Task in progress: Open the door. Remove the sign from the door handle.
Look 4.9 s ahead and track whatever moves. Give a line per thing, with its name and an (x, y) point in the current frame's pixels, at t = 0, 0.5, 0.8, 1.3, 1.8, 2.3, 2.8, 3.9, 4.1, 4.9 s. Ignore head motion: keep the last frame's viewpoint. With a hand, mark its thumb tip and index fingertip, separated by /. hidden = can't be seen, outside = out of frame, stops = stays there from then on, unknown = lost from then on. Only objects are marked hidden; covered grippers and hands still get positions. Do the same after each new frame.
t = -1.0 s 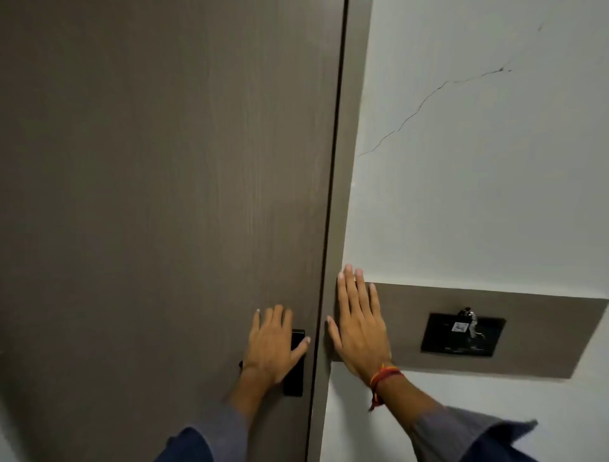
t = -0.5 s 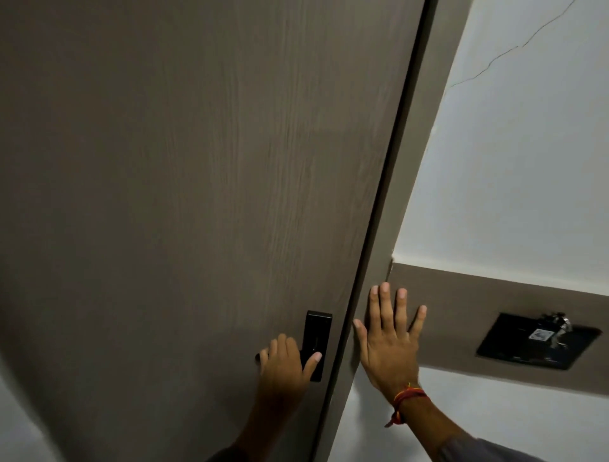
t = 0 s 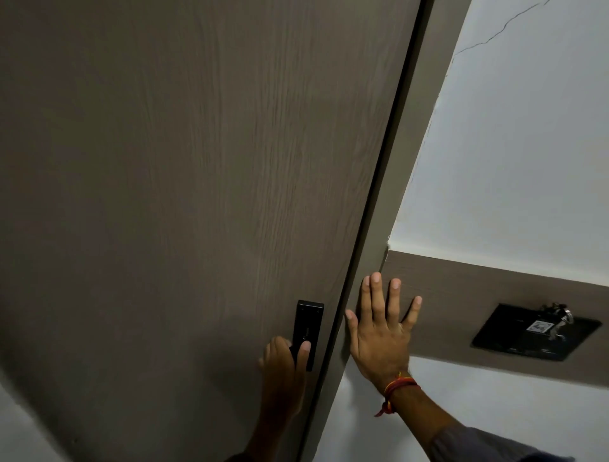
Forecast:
brown wooden door with black lever handle: (200, 219) (183, 241) (174, 234) (168, 244) (142, 285) (108, 344) (85, 355) (106, 373) (134, 417) hidden
left hand: (301, 344)/(295, 359) (301, 367)/(288, 368) (304, 390)/(279, 382) (298, 422)/(261, 411) outside outside outside outside outside outside
right hand: (350, 309)/(373, 276) (354, 312)/(371, 277) (360, 320)/(369, 281) (367, 333)/(375, 288) (375, 344)/(387, 293) (376, 353)/(388, 300) outside/(273, 455) (286, 382)/(295, 387) (355, 368)/(385, 380) outside

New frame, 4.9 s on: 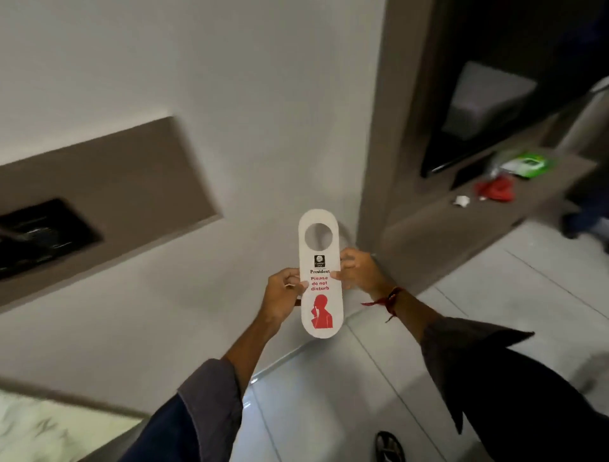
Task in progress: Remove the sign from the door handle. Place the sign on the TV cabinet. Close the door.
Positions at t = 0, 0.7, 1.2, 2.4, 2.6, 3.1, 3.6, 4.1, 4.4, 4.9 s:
white do-not-disturb sign: (321, 273) (427, 243) (423, 248) hidden hidden hidden hidden hidden hidden hidden
left hand: (308, 281)/(307, 278) (411, 248)/(409, 250) (412, 252)/(408, 249) outside outside outside outside outside outside outside
right hand: (333, 275)/(336, 267) (429, 265)/(430, 244) (427, 275)/(427, 249) outside outside outside outside outside outside outside

